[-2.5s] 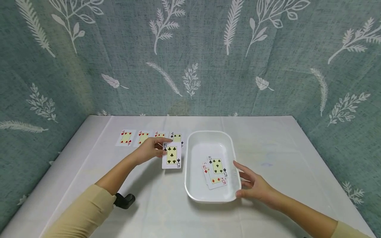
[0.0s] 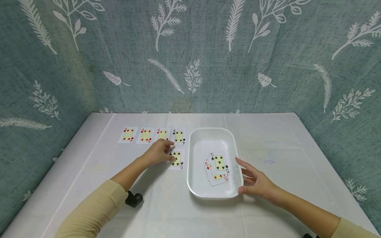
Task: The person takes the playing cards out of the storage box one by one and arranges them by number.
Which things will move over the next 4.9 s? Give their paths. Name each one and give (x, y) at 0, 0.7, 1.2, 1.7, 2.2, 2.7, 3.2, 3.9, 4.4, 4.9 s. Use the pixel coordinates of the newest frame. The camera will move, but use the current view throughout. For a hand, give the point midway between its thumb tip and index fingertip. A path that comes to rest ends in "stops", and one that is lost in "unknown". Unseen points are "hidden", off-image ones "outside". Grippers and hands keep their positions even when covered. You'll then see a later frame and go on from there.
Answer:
five of spades card: (219, 163) (219, 163) (219, 163) (219, 163) (219, 163) (220, 164) (221, 166) (222, 160) (221, 157) (209, 154)
left hand: (170, 152) (179, 146) (187, 142) (203, 143) (213, 152) (213, 158) (214, 161) (216, 150) (214, 147) (202, 145)

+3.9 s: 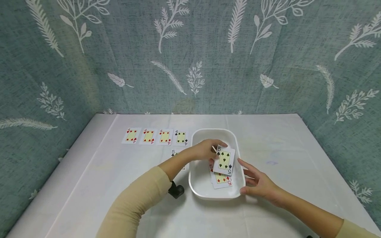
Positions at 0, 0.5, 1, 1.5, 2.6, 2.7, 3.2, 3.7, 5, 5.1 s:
five of spades card: (224, 160) (223, 157) (211, 154) (199, 150) (162, 152) (159, 153) (157, 156) (159, 157) (160, 159) (161, 160)
left hand: (218, 151) (216, 148) (204, 146) (191, 142) (154, 145) (152, 146) (151, 149) (153, 151) stops

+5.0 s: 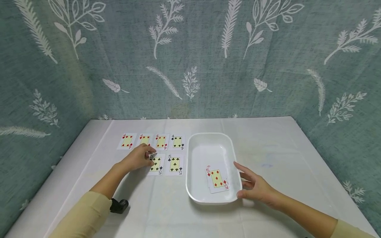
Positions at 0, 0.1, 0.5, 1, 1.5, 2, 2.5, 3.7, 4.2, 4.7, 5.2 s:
left hand: (151, 157) (152, 155) (160, 150) (171, 150) (189, 156) (200, 159) (211, 167) (207, 175) (207, 176) (209, 173) (212, 172)

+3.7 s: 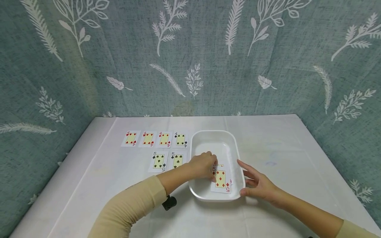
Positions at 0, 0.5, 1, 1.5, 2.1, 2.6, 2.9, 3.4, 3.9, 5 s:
five of diamonds card: (221, 179) (221, 181) (220, 180) (221, 179) (207, 157) (191, 152) (182, 152) (164, 153) (149, 158) (138, 161)
left hand: (210, 173) (210, 174) (212, 171) (215, 170) (200, 149) (185, 144) (175, 144) (158, 146) (143, 150) (134, 155)

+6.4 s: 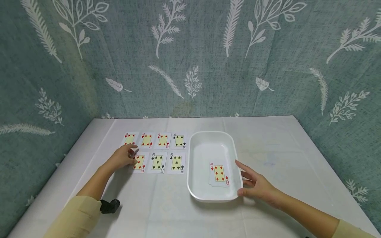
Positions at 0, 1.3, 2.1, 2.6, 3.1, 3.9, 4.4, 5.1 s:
six of diamonds card: (219, 173) (219, 173) (219, 173) (219, 173) (219, 173) (219, 174) (220, 175) (223, 166)
left hand: (133, 154) (162, 149) (190, 151) (204, 151) (214, 156) (212, 170) (213, 169) (217, 158)

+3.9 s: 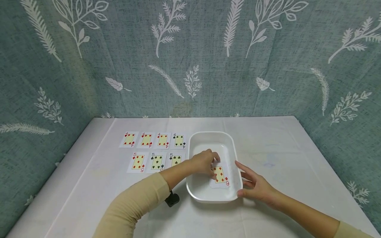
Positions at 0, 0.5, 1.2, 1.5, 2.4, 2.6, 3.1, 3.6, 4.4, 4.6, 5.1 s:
six of diamonds card: (219, 175) (220, 176) (223, 166) (222, 163) (201, 168) (197, 170) (183, 186) (171, 196) (171, 194) stops
left hand: (212, 170) (212, 170) (217, 158) (215, 155) (195, 157) (190, 160) (179, 175) (168, 185) (167, 183) stops

